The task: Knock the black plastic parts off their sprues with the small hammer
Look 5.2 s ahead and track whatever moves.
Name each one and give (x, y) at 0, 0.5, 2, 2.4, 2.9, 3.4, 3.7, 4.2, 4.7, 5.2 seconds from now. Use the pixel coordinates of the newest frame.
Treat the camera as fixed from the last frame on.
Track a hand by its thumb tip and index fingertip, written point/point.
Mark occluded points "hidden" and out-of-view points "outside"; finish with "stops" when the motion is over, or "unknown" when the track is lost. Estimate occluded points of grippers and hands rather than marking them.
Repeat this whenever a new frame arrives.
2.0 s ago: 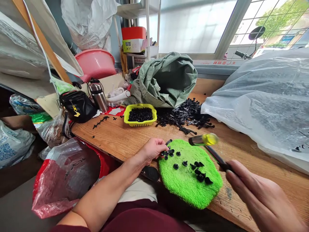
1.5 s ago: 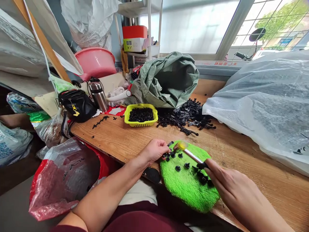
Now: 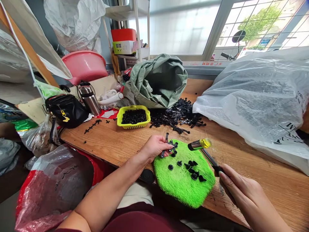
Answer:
small hammer with yellow tip and black handle: (215, 166) (203, 158) (216, 189) (211, 183) (215, 171) (212, 173) (212, 180) (233, 184) (225, 186) (219, 182)
black plastic sprue: (168, 146) (168, 145) (163, 165) (163, 166) (163, 165) (164, 165) (163, 164) (173, 148) stops
left hand: (173, 147)/(170, 146) (176, 147)/(167, 145) (164, 162)/(166, 164) (165, 163)/(167, 164) (165, 163)/(166, 164) (165, 163)/(167, 164) (163, 157)/(164, 165) (179, 148)/(172, 144) (176, 149)/(172, 144) (175, 149)/(171, 144)
right hand: (222, 172)/(217, 177) (207, 166)/(205, 172) (233, 208)/(219, 194) (229, 202)/(212, 189) (224, 192)/(214, 189) (217, 190)/(209, 190) (225, 194)/(213, 190) (248, 209)/(228, 192) (239, 204)/(223, 193) (236, 199)/(224, 197)

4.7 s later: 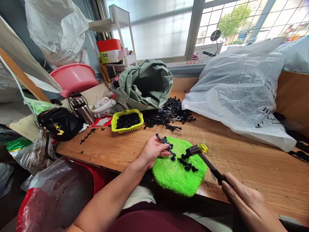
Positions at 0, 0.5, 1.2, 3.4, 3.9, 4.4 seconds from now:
small hammer with yellow tip and black handle: (214, 172) (207, 168) (208, 165) (259, 174) (258, 175) (257, 173)
left hand: (169, 146)/(165, 142) (168, 145)/(164, 142) (171, 145)/(162, 142) (169, 130)/(171, 133) (191, 196)/(198, 165) (167, 172)/(170, 150)
right hand: (226, 185)/(214, 179) (220, 180)/(213, 181) (218, 176)/(212, 177) (262, 179)/(246, 181) (258, 180)/(247, 179) (256, 180)/(248, 179)

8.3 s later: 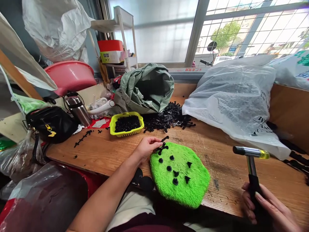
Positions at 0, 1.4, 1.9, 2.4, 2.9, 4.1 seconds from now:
small hammer with yellow tip and black handle: (253, 180) (207, 165) (204, 162) (197, 167) (220, 175) (191, 170)
black plastic sprue: (161, 145) (168, 152) (169, 152) (170, 153) (161, 152) (160, 152)
left hand: (166, 146)/(163, 144) (173, 150)/(171, 149) (173, 150)/(171, 150) (173, 151)/(171, 150) (162, 148)/(156, 146) (163, 147)/(155, 145)
right hand: (251, 188)/(245, 187) (212, 176)/(211, 176) (207, 173)/(205, 176) (205, 173)/(203, 175) (230, 189)/(222, 183) (200, 180)/(196, 180)

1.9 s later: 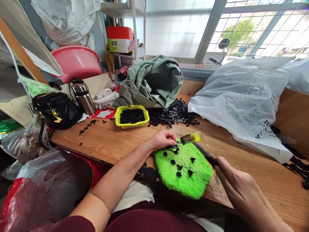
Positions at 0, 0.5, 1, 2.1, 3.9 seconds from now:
small hammer with yellow tip and black handle: (209, 157) (202, 162) (222, 170) (196, 164) (226, 188)
black plastic sprue: (173, 146) (174, 147) (166, 146) (165, 145) (165, 159)
left hand: (178, 144)/(176, 144) (177, 145)/(175, 144) (167, 141)/(161, 139) (168, 140)/(160, 138) (167, 158)/(165, 159)
right hand: (211, 168)/(209, 170) (210, 167)/(206, 169) (232, 184)/(223, 178) (206, 173)/(200, 173) (239, 200)/(224, 195)

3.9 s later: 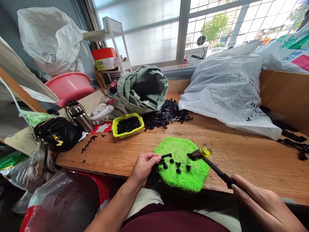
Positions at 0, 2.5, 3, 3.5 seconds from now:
black plastic sprue: (163, 159) (169, 156) stops
left hand: (163, 158)/(163, 160) (172, 156)/(170, 153) (173, 157)/(170, 153) (175, 158)/(171, 153)

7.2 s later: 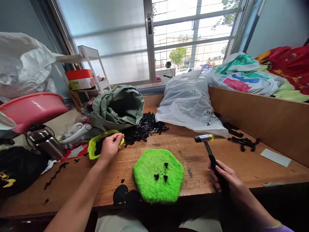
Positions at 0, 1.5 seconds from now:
handful of black plastic parts: (116, 139) (154, 164)
left hand: (123, 135)/(124, 137) (143, 148)/(150, 149)

